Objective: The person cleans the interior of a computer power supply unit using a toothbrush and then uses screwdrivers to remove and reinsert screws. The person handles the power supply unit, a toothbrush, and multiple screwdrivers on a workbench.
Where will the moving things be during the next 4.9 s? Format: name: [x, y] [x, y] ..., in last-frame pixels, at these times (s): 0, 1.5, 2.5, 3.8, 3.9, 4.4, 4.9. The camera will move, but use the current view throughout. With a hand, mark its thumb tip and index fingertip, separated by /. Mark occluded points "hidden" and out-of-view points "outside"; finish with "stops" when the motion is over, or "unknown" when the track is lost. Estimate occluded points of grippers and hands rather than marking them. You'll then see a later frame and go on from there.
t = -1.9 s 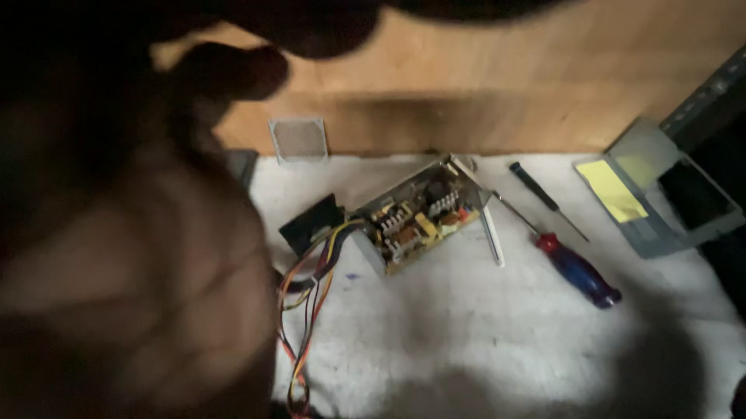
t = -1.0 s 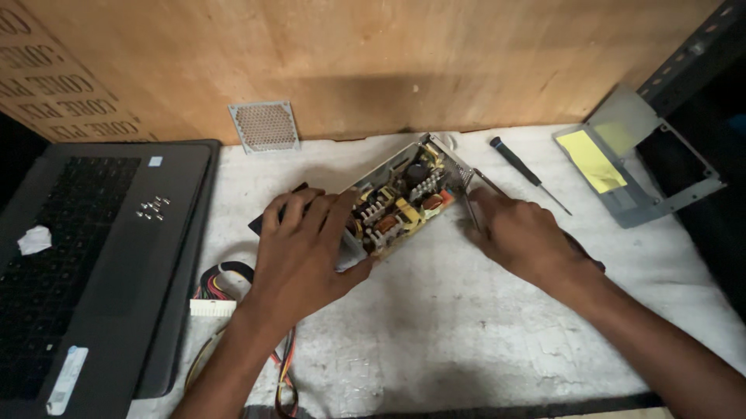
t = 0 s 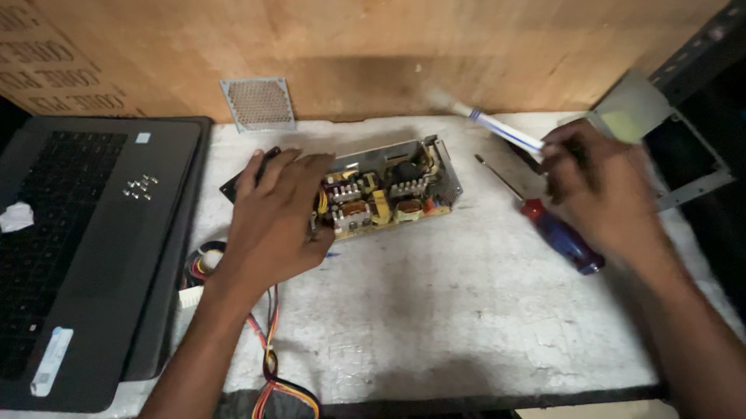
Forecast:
white and blue toothbrush: [504, 130] [394, 124] [422, 95] [421, 104] [419, 105] [412, 114] [428, 92]
left hand: [325, 230]/[325, 156] [329, 242]/[313, 165] [332, 246]/[308, 140] [324, 246]/[311, 144] stops
right hand: [557, 159]/[553, 153] [425, 103]/[409, 101] [443, 69]/[446, 66] [428, 72]/[440, 73] [434, 72]/[445, 73] [420, 92]/[433, 86] [449, 80]/[455, 58]

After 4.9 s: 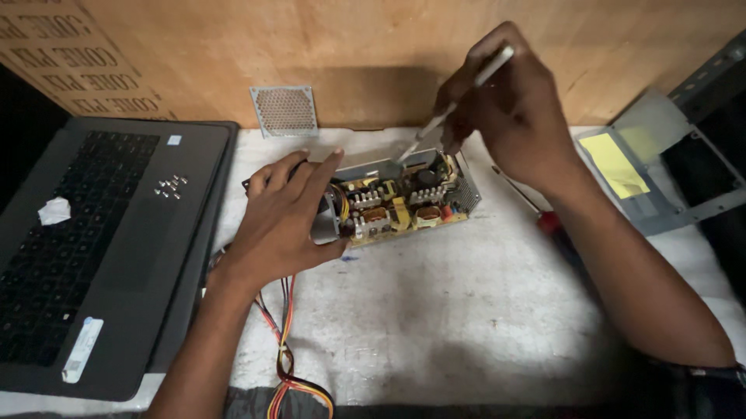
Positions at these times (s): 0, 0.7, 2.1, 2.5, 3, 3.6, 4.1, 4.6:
white and blue toothbrush: [455, 105] [395, 127] [448, 108] [459, 105] [450, 125] [484, 87] [479, 95] [556, 136]
right hand: [469, 92]/[476, 71] [389, 144]/[406, 112] [445, 110]/[450, 97] [455, 93]/[469, 85] [448, 99]/[458, 98] [472, 69]/[481, 60] [475, 78]/[481, 77] [558, 103]/[569, 92]

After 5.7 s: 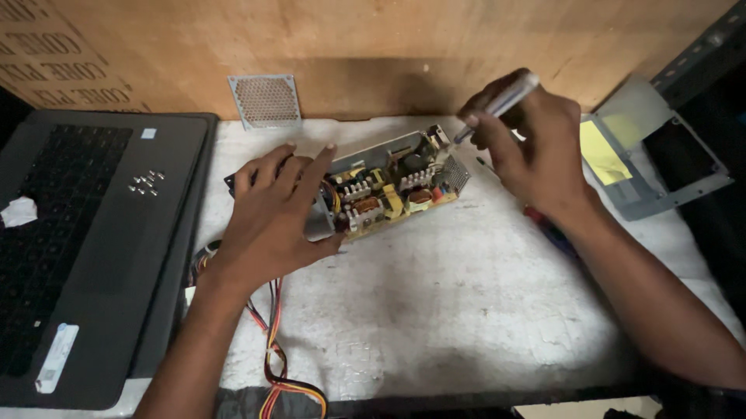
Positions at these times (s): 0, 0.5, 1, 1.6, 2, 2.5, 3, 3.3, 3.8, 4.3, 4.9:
open power supply unit with cables: [385, 186] [390, 188] [394, 197] [406, 189] [407, 190] [407, 190] [395, 179] [390, 177] stops
white and blue toothbrush: [487, 114] [518, 92] [455, 177] [401, 263] [406, 276] [407, 285] [369, 278] [369, 261] [432, 255] [457, 250] [436, 215]
black cooling fan: [249, 180] [254, 188] [278, 185] [277, 183] [277, 184] [277, 184] [267, 181] [269, 176] [269, 172] stops
left hand: [337, 244]/[327, 151] [343, 250]/[339, 171] [344, 249]/[351, 185] [342, 252]/[347, 181] [343, 251]/[351, 179] [345, 253]/[353, 181] [354, 256]/[333, 167] [355, 252]/[329, 159] [354, 246]/[326, 158] stops
right hand: [483, 109]/[485, 108] [511, 88]/[522, 82] [464, 160]/[455, 171] [421, 298]/[424, 293] [426, 311]/[429, 308] [418, 317]/[414, 301] [375, 314]/[380, 303] [385, 307]/[388, 292] [439, 280]/[431, 262] [463, 260]/[454, 249] [438, 224]/[428, 214]

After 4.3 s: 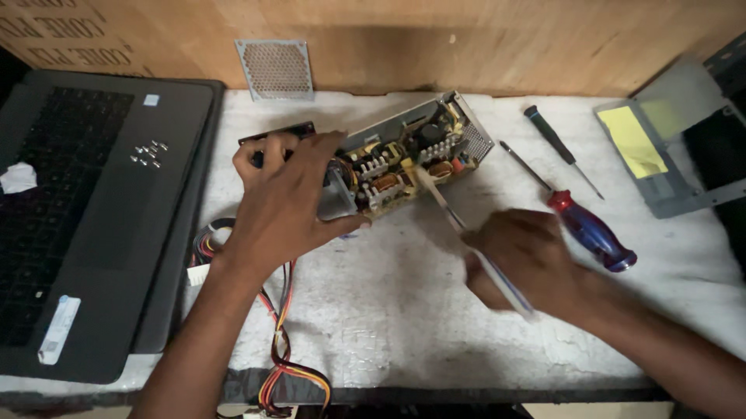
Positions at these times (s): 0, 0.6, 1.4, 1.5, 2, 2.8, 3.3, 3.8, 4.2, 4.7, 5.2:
white and blue toothbrush: [471, 239] [450, 201] [503, 241] [505, 226] [514, 202] [534, 145] [519, 115] [535, 103] [507, 106] [507, 109] [544, 87]
right hand: [476, 249]/[467, 237] [452, 210]/[442, 199] [501, 235]/[495, 231] [507, 231]/[500, 223] [521, 209]/[512, 197] [535, 147]/[526, 143] [524, 104]/[521, 103] [539, 85]/[533, 93] [525, 82]/[516, 87] [515, 84]/[510, 97] [541, 74]/[543, 84]

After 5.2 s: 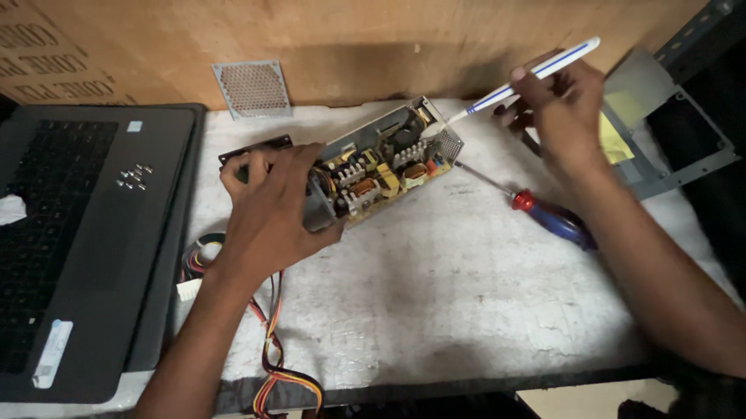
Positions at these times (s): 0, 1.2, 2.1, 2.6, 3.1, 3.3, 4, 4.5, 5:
white and blue toothbrush: [513, 87] [446, 116] [456, 118] [466, 115] [509, 85] [487, 107] [465, 111] [498, 107] [477, 136]
right hand: [508, 75]/[512, 84] [423, 129]/[435, 116] [452, 107]/[471, 91] [474, 84]/[483, 90] [497, 63]/[507, 67] [472, 90]/[483, 90] [457, 115]/[468, 109] [468, 86]/[491, 97] [466, 146]/[474, 135]

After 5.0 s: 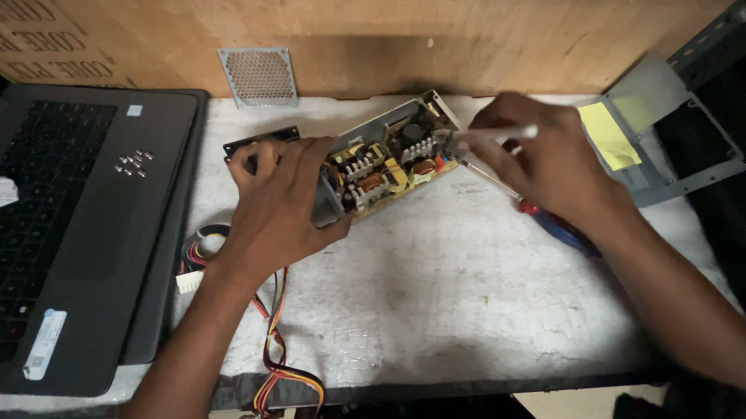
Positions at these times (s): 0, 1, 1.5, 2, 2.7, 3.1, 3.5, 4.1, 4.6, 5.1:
open power supply unit with cables: [387, 158] [376, 176] [364, 172] [398, 230] [381, 221] [381, 220] [392, 226] [408, 240] [405, 238] [392, 223]
white and blue toothbrush: [485, 135] [648, 122] [595, 124] [553, 200] [503, 214] [495, 262] [508, 224] [526, 171] [522, 154] [473, 166]
black cooling fan: [262, 147] [274, 141] [278, 157] stops
left hand: [350, 222]/[327, 137] [318, 220]/[329, 130] [459, 211]/[449, 123] [386, 274]/[416, 162] [356, 245]/[347, 128] [338, 241]/[347, 110] [379, 239]/[363, 119] [401, 252]/[398, 132] [390, 251]/[390, 124] [344, 246]/[376, 107]
right hand: [474, 144]/[482, 134] [652, 119]/[641, 129] [609, 132]/[596, 108] [603, 213]/[583, 200] [523, 256]/[513, 254] [520, 265]/[513, 252] [535, 233]/[527, 221] [573, 146]/[574, 135] [560, 151]/[578, 140] [490, 167]/[496, 174]

